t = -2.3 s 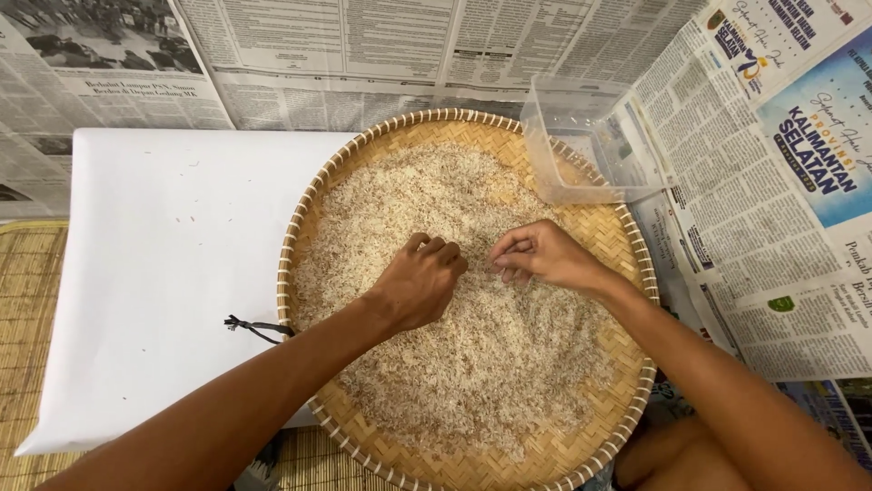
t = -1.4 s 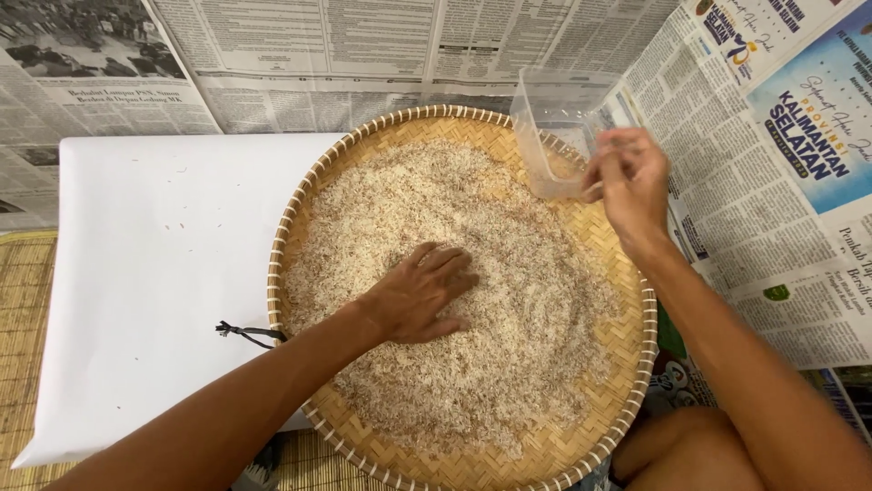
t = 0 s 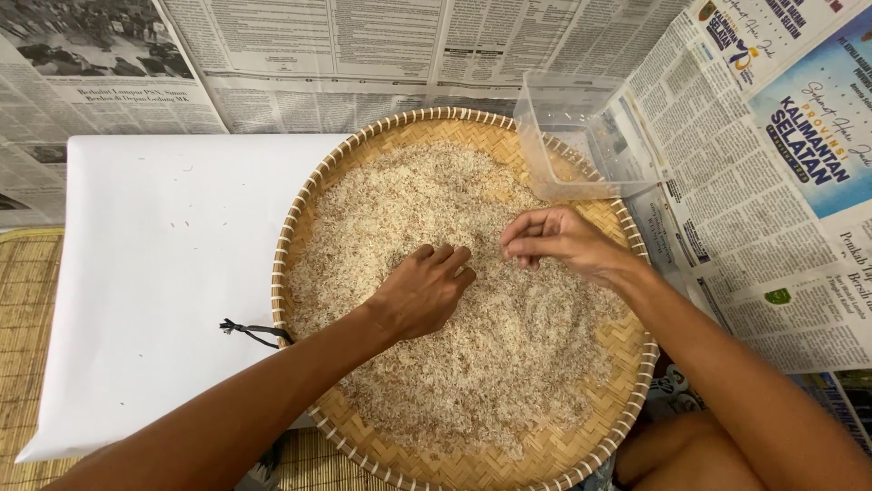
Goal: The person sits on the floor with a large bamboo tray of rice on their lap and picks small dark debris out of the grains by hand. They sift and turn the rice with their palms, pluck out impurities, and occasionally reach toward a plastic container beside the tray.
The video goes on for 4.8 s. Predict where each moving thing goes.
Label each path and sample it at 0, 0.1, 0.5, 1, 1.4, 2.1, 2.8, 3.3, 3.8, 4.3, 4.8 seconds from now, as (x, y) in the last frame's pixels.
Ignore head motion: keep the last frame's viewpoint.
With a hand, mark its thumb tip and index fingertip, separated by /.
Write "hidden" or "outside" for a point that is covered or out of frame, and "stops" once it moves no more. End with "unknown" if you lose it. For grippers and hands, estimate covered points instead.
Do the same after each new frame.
left hand: (448, 283)/(458, 275) (446, 282)/(458, 274) (447, 287)/(450, 277) (425, 261)/(436, 253) (431, 272)/(443, 265) (427, 267)/(435, 257) (423, 264)/(432, 255) (425, 269)/(437, 259) (449, 309)/(463, 285) (421, 263)/(436, 241) (474, 365)/(480, 364)
right hand: (512, 244)/(499, 237) (527, 220)/(516, 216) (578, 181)/(566, 166) (497, 278)/(496, 278) (491, 281)/(493, 280) (479, 323)/(471, 317) (487, 300)/(474, 299) (531, 202)/(518, 200) (540, 205)/(529, 195) (450, 317)/(440, 289) (503, 247)/(487, 238)

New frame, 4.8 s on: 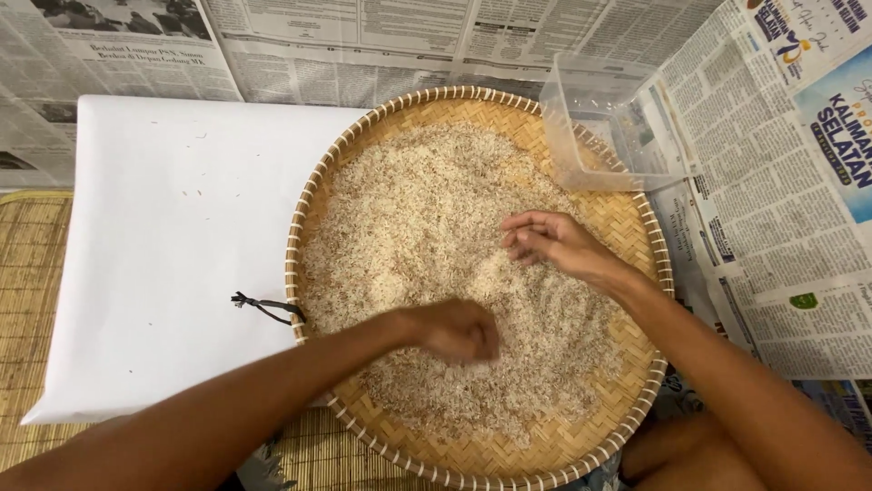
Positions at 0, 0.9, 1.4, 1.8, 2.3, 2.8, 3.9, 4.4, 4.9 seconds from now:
left hand: (485, 354)/(490, 354) (422, 239)/(436, 234) (426, 239)/(442, 240) (429, 237)/(442, 240) (438, 236)/(444, 235) (437, 237)/(443, 241) (416, 237)/(427, 233) stops
right hand: (520, 237)/(503, 227) (503, 245)/(494, 244) (501, 287)/(498, 285) (506, 268)/(499, 268) (535, 224)/(526, 220) (608, 146)/(611, 133) (491, 274)/(485, 276) (487, 264)/(485, 263) (505, 249)/(494, 246)

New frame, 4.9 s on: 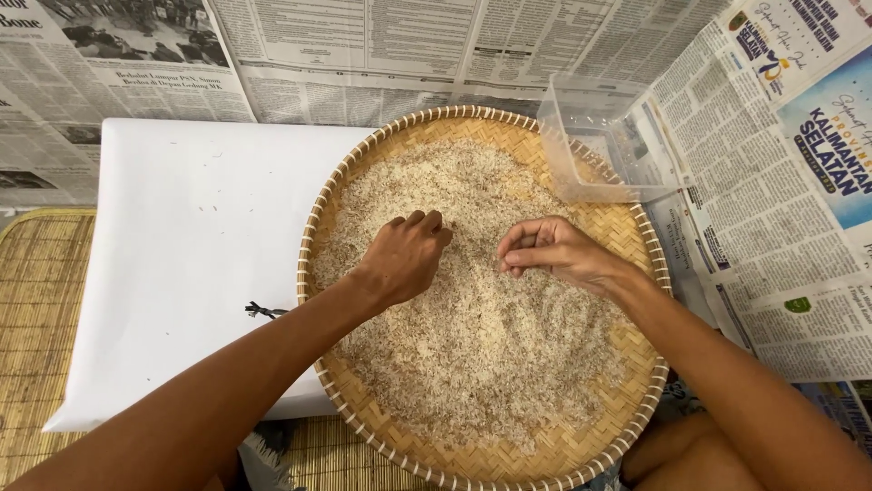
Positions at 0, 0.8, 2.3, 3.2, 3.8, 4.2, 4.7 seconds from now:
left hand: (426, 246)/(438, 243) (414, 234)/(426, 223) (399, 235)/(426, 210) (451, 249)/(403, 203) (454, 233)/(427, 199) (432, 223)/(412, 201) (439, 237)/(421, 208)
right hand: (509, 256)/(499, 253) (480, 264)/(460, 264) (533, 231)/(521, 230) (489, 276)/(518, 229) (485, 256)/(509, 216) (411, 366)/(389, 315) (495, 276)/(504, 249)

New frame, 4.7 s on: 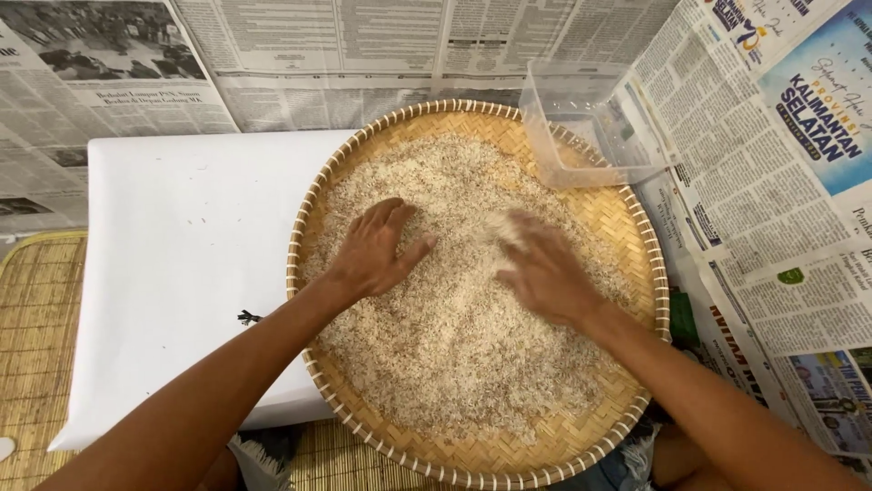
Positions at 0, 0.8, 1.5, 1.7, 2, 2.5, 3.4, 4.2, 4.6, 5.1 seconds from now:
left hand: (431, 237)/(414, 210) (421, 258)/(436, 238) (431, 273)/(426, 268) (423, 268)/(421, 261) (422, 261)/(423, 259) (421, 264)/(424, 258) (439, 270)/(433, 267) (449, 308)/(458, 304) (429, 267)/(442, 261) (429, 271)/(443, 262)
right hand: (491, 272)/(500, 245) (458, 384)/(438, 369) (487, 290)/(500, 274) (508, 300)/(503, 300) (499, 309)/(496, 307) (503, 269)/(482, 273) (646, 125)/(641, 98) (521, 267)/(558, 281) (518, 300)/(517, 305) (503, 299)/(495, 297)

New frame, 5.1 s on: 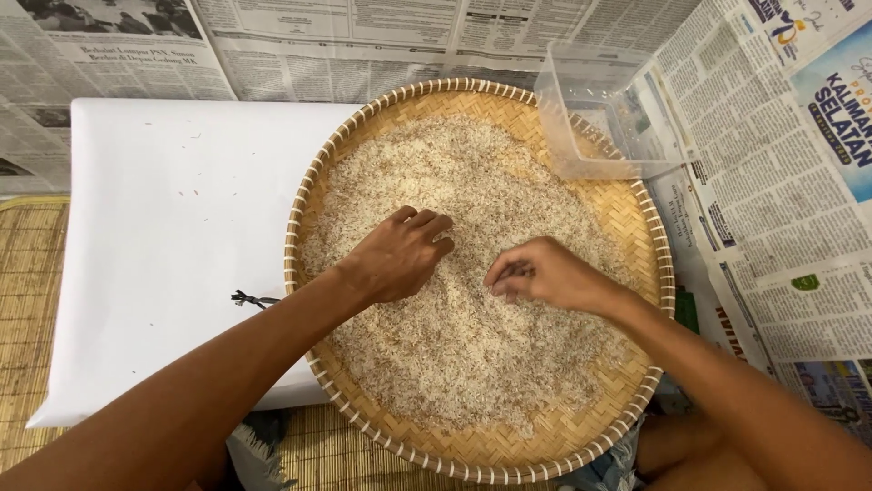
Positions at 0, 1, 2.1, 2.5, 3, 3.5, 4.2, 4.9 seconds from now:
left hand: (426, 254)/(440, 245) (467, 315)/(465, 313) (449, 293)/(445, 283) (472, 312)/(473, 313) (462, 288)/(460, 290) (451, 282)/(448, 284) (458, 291)/(454, 297) (479, 252)/(486, 258)
right hand: (501, 286)/(493, 283) (525, 269)/(521, 270) (492, 307)/(492, 307) (520, 316)/(514, 316) (507, 327)/(503, 330) (505, 328)/(505, 332) (626, 133)/(626, 123) (496, 253)/(484, 246)

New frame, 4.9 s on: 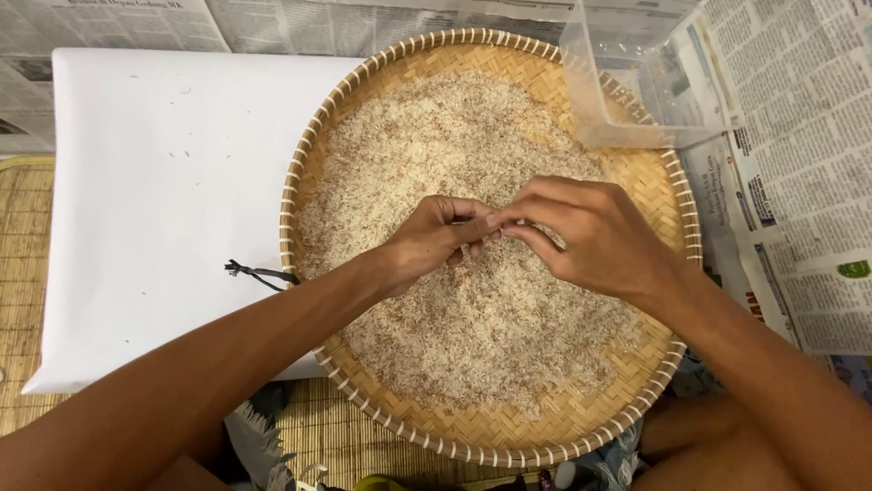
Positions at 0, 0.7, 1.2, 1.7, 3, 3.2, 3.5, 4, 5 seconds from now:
left hand: (494, 227)/(501, 233) (475, 292)/(474, 286) (475, 306)/(478, 300) (481, 305)/(482, 302) (454, 280)/(457, 277) (444, 278)/(447, 270) (429, 277)/(438, 276) (434, 308)/(432, 311) (458, 271)/(471, 264)
right hand: (513, 228)/(500, 221) (539, 277)/(535, 282) (539, 306)/(537, 308) (544, 299)/(534, 298) (513, 298)/(505, 300) (497, 300)/(490, 307) (485, 308)/(478, 316) (492, 302)/(486, 306) (493, 287)/(485, 293)

